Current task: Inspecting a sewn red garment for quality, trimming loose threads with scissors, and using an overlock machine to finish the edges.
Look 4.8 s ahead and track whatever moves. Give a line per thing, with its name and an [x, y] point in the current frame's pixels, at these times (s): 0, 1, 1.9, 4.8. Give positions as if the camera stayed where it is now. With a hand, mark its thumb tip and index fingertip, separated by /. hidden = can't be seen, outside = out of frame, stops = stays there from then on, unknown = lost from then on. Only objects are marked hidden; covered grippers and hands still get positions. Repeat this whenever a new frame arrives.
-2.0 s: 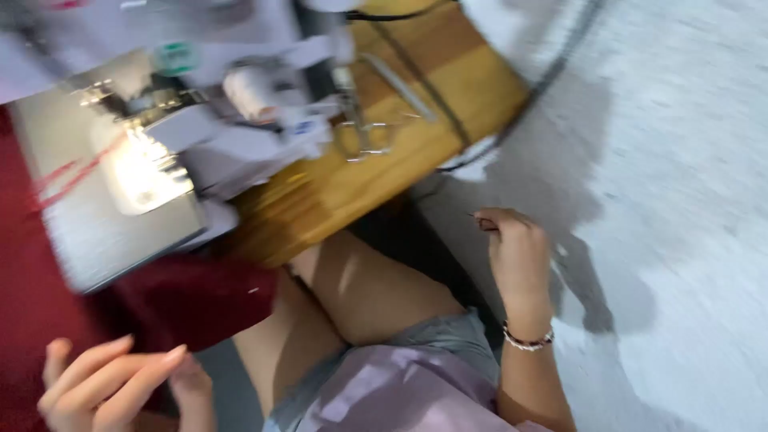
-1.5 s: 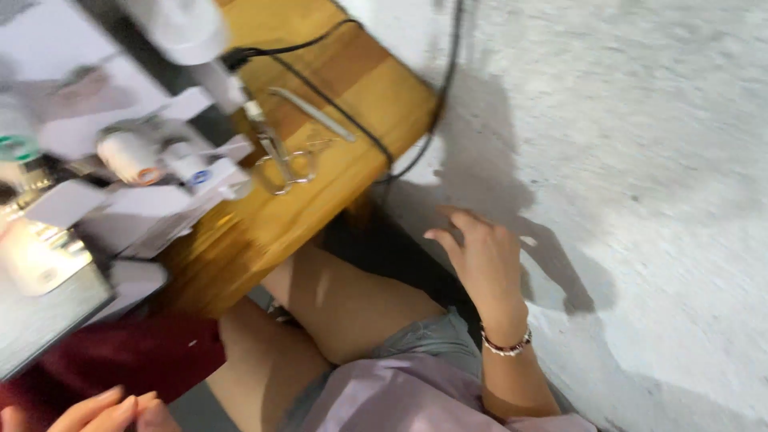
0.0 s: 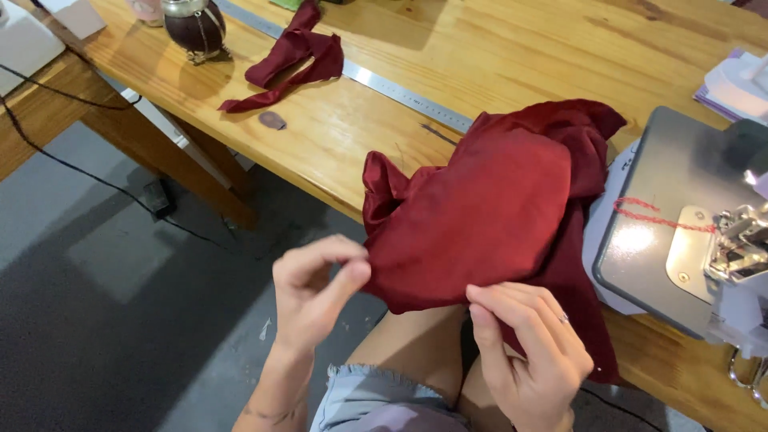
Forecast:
red satin garment: [492, 216] [441, 230] [416, 224] [417, 210]
left hand: [366, 257]/[370, 265] [234, 250]/[244, 248] [213, 260]/[228, 260] [261, 246]/[267, 276]
right hand: [483, 301]/[476, 297] [453, 152]/[440, 158] [441, 123]/[429, 127] unknown

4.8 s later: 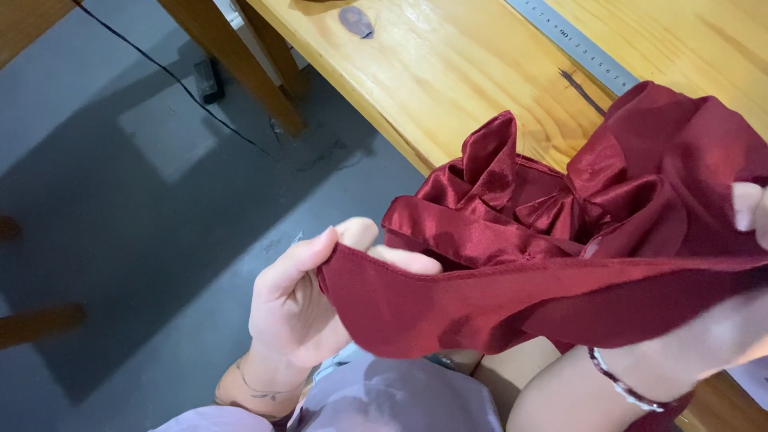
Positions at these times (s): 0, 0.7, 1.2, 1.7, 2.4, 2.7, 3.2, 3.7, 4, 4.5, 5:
red satin garment: [576, 240] [597, 258] [613, 265] [626, 272] [632, 266] [625, 264] [634, 253] [634, 283] [628, 279] [631, 287] [621, 268]
left hand: [336, 229]/[337, 269] [395, 266]/[442, 285] [474, 314]/[475, 311] [507, 342]/[513, 339] [469, 224]/[484, 246] [461, 218]/[488, 234] [495, 338]/[502, 289] [525, 308]/[545, 288] [486, 283]/[532, 254] [484, 311]/[527, 315] [470, 288]/[470, 310]

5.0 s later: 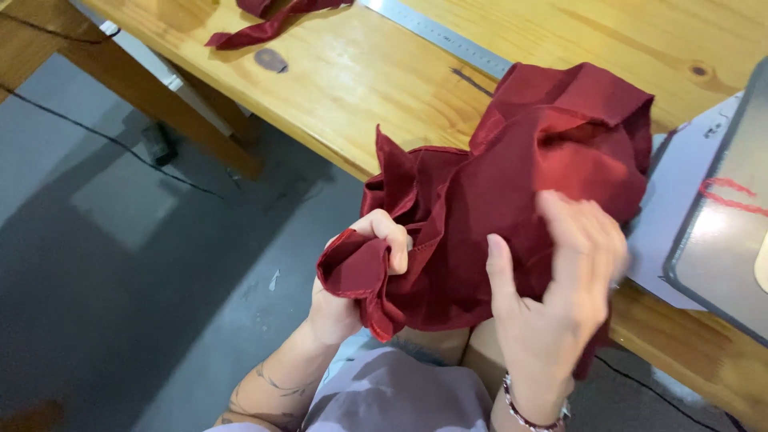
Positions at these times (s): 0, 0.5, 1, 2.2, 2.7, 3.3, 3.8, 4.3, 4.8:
red satin garment: [498, 204] [504, 207] [503, 193] [498, 140] [495, 133] [541, 108] [514, 110] [503, 122] [503, 136]
yellow-headed sewing pin: hidden hidden hidden hidden hidden [529, 190] [471, 249] [463, 258] hidden
left hand: [388, 251]/[394, 270] [442, 219]/[438, 140] [417, 199]/[439, 192] [571, 13]/outside [582, 112]/[555, 120] [584, 28]/outside [528, 115]/[569, 111] [578, 80]/[581, 86] [574, 82]/[576, 115]
right hand: [503, 232]/[536, 207] [489, 251]/[470, 266] [495, 256]/[504, 258] [462, 226]/[478, 180] [525, 224]/[537, 201] [546, 175]/[615, 133] [599, 159]/[591, 158] [600, 162]/[591, 156] [626, 178]/[598, 183]

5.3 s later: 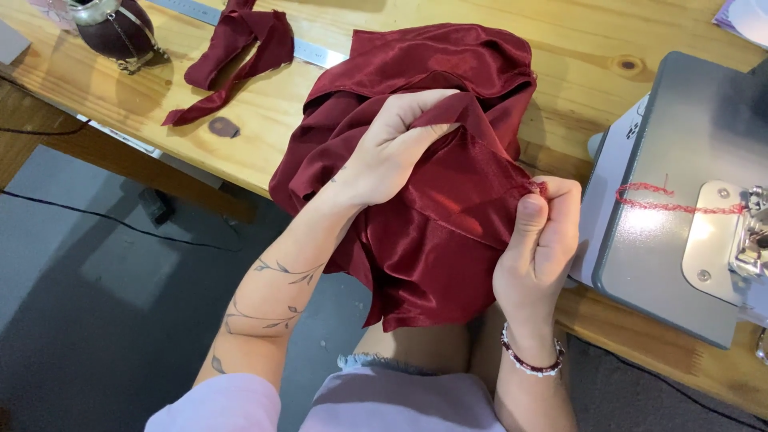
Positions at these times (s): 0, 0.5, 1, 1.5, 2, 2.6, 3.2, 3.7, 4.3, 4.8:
red satin garment: [414, 174] [408, 175] [422, 181] [422, 199] [386, 239] [428, 250] [470, 221] [470, 240] [494, 250] [536, 296]
yellow-headed sewing pin: hidden hidden hidden hidden [468, 367] outside [639, 412] hidden hidden hidden
left hand: [460, 111]/[478, 141] [459, 98]/[490, 100] [470, 39]/[497, 34] [528, 77]/[506, 84] outside/[516, 407] [515, 420]/outside outside outside/[698, 376] [512, 273]/[531, 255] outside/[677, 323]
right hand: [541, 197]/[524, 205] [442, 226]/[515, 204] [401, 356]/[421, 371] [390, 302]/[380, 324] [516, 359]/[500, 380] outside [557, 374]/[593, 385] [623, 401]/[600, 357] [674, 364]/[674, 367] outside

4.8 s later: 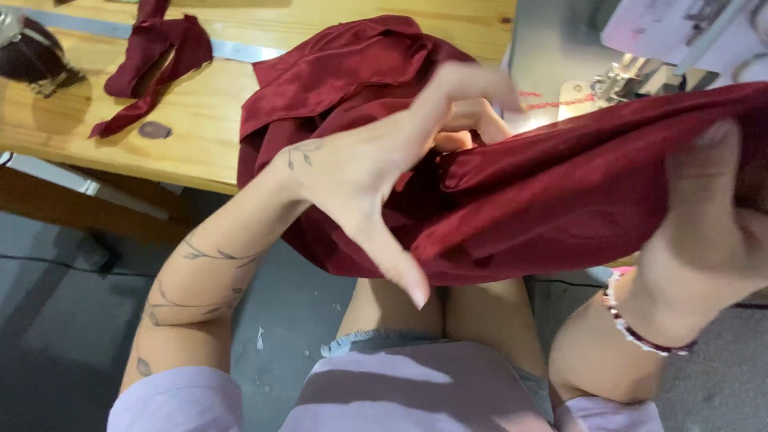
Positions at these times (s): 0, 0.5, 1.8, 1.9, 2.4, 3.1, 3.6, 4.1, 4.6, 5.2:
red satin garment: [444, 168] [457, 168] [438, 147] [456, 155] [453, 153] [431, 127] [433, 134] [443, 137] [452, 139] [446, 124]
yellow-headed sewing pin: hidden hidden [586, 232] [624, 230] [575, 195] [554, 222] [561, 225] [568, 227] [588, 216] [600, 197]
left hand: [422, 306]/[510, 114] [376, 116]/[406, 130] [555, 68]/[484, 60] [576, 34]/[498, 38] [488, 76]/[458, 84] [558, 205]/[559, 157] [556, 227]/[556, 183] [578, 187]/[579, 167] [618, 155]/[610, 128] [594, 168]/[614, 165]
right hand: [720, 126]/[748, 115] [727, 169]/[709, 199] [531, 256]/[555, 244] [565, 259]/[593, 259] [557, 244]/[604, 238] [542, 247]/[537, 240] [538, 265]/[553, 240] [546, 259]/[566, 235] [562, 242]/[584, 202] [568, 228]/[604, 167]

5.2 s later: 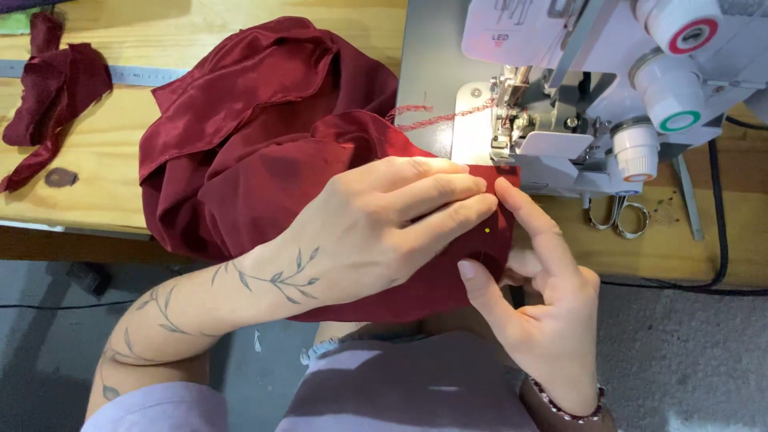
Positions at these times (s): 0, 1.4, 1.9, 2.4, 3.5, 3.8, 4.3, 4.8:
red satin garment: [300, 168] [295, 181] [301, 166] [309, 157] [315, 147] [311, 148] [309, 137] [326, 131]
yellow-headed sewing pin: [487, 233] [483, 230] [483, 223] [488, 219] [489, 190] [480, 148] [467, 186] hidden
left hand: [463, 209]/[487, 203] [472, 235]/[483, 197] [480, 234]/[487, 184] [491, 225]/[489, 176] [486, 207]/[487, 159] [492, 199]/[462, 131] [461, 198]/[440, 192] [470, 239]/[460, 243]
right hand: [466, 263]/[502, 187] [503, 248]/[502, 205] [471, 253]/[465, 224] [481, 254]/[478, 250] [473, 269]/[474, 263] [476, 268]/[480, 270] [503, 248]/[519, 241] [493, 241]/[480, 239]

